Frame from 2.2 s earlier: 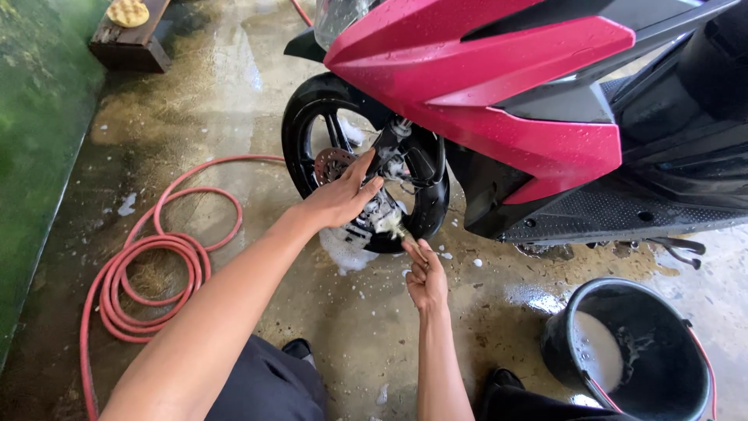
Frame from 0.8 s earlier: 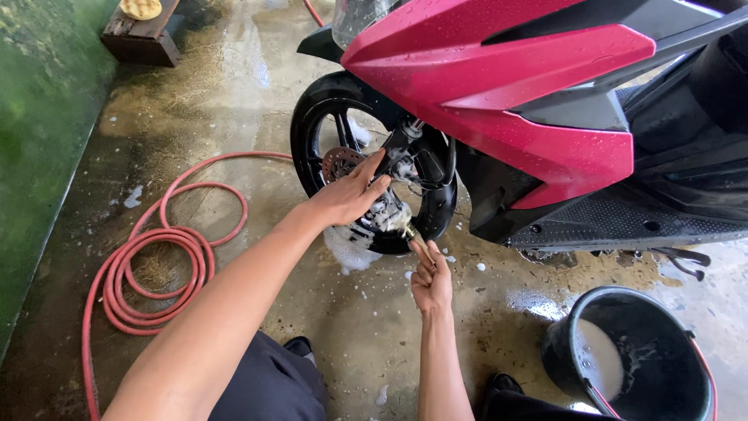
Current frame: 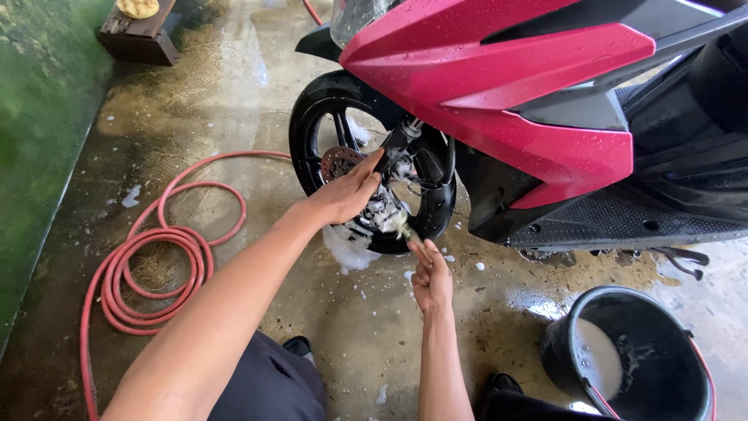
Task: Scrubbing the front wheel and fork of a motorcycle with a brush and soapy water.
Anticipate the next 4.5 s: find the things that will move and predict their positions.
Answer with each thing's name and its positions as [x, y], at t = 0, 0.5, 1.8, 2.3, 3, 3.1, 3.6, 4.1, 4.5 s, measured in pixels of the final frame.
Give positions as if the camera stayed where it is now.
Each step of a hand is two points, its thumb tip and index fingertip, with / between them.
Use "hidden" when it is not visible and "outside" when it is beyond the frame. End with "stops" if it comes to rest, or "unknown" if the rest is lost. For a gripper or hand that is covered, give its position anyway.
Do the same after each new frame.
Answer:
small paintbrush with dark handle: [411, 236] [412, 236] [414, 231] [416, 237] [408, 239] [406, 240] [402, 240] [386, 241] [385, 241]
right hand: [428, 250]/[428, 241] [429, 249]/[427, 240] [425, 243]/[424, 233] [425, 247]/[424, 237] [424, 251]/[423, 242] [423, 252]/[422, 243] [416, 253]/[415, 244] [399, 251]/[398, 243] [389, 250]/[387, 242]

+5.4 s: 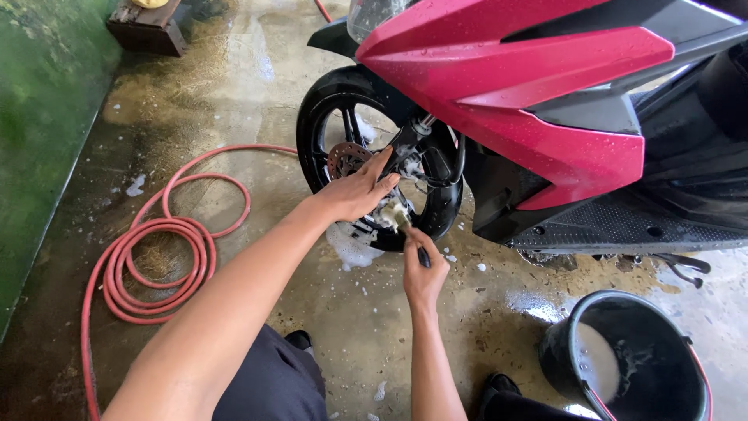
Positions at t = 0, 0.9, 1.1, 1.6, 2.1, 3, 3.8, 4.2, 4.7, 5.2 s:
right hand: [410, 244]/[406, 233] [410, 245]/[406, 231] [417, 242]/[412, 231] [413, 244]/[407, 229] [410, 245]/[412, 236] [405, 239]/[404, 225] [412, 237]/[408, 225] [407, 243]/[400, 234] [403, 244]/[400, 230] [395, 245]/[390, 235]

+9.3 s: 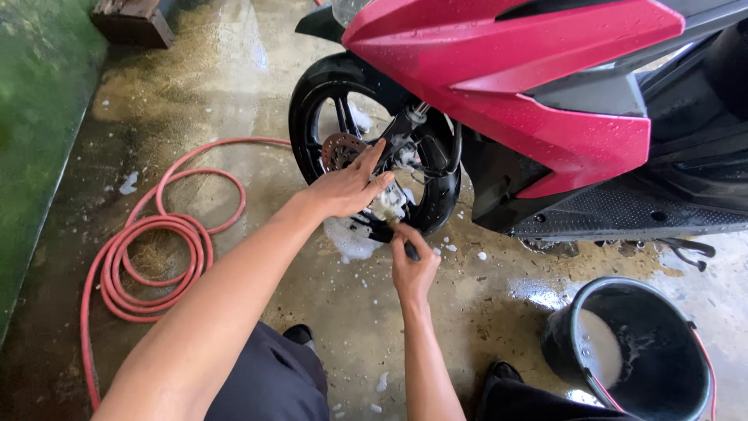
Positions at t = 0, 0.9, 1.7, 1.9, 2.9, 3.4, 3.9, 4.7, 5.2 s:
small paintbrush with dark handle: [397, 228] [411, 235] [640, 303] [667, 336] [636, 347] [633, 348] [634, 349] [682, 333] [586, 286]
left hand: [388, 171]/[380, 141] [377, 213]/[376, 172] [508, 297]/[549, 263] [536, 317]/[588, 289] [518, 314]/[570, 288] [513, 310]/[565, 284] [511, 308]/[562, 282] [507, 291]/[564, 259] [441, 252]/[480, 200]
right hand: [398, 239]/[392, 229] [415, 241]/[409, 234] [649, 309]/[647, 298] [671, 338]/[670, 331] [632, 352]/[631, 344] [630, 352]/[629, 345] [631, 353]/[630, 345] [686, 340]/[694, 335] [594, 291]/[590, 280]

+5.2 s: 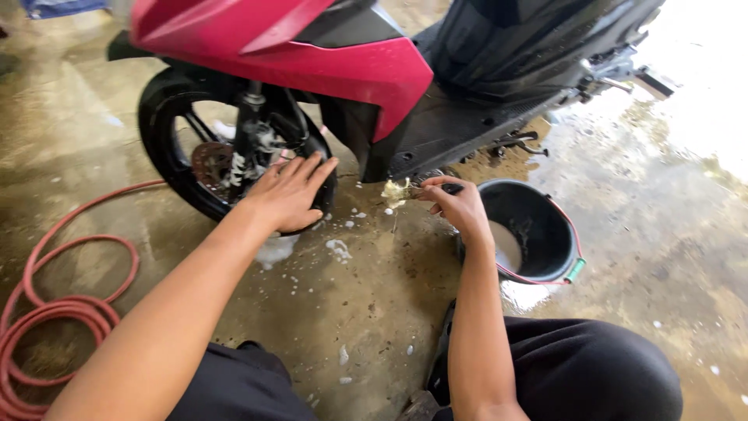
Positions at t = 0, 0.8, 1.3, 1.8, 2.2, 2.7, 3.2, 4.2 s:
small paintbrush with dark handle: [421, 191] [299, 201] [273, 196] [279, 200] [275, 202] stops
left hand: [317, 216]/[329, 159] [251, 222]/[250, 170] [251, 215]/[238, 167] [231, 157]/[230, 153] [198, 136]/[237, 149] [200, 138]/[238, 148] [207, 139]/[239, 147] [213, 143]/[241, 150]
right hand: [425, 191]/[424, 185] [309, 205]/[303, 198] [282, 206]/[273, 198] [286, 212]/[275, 204] stops

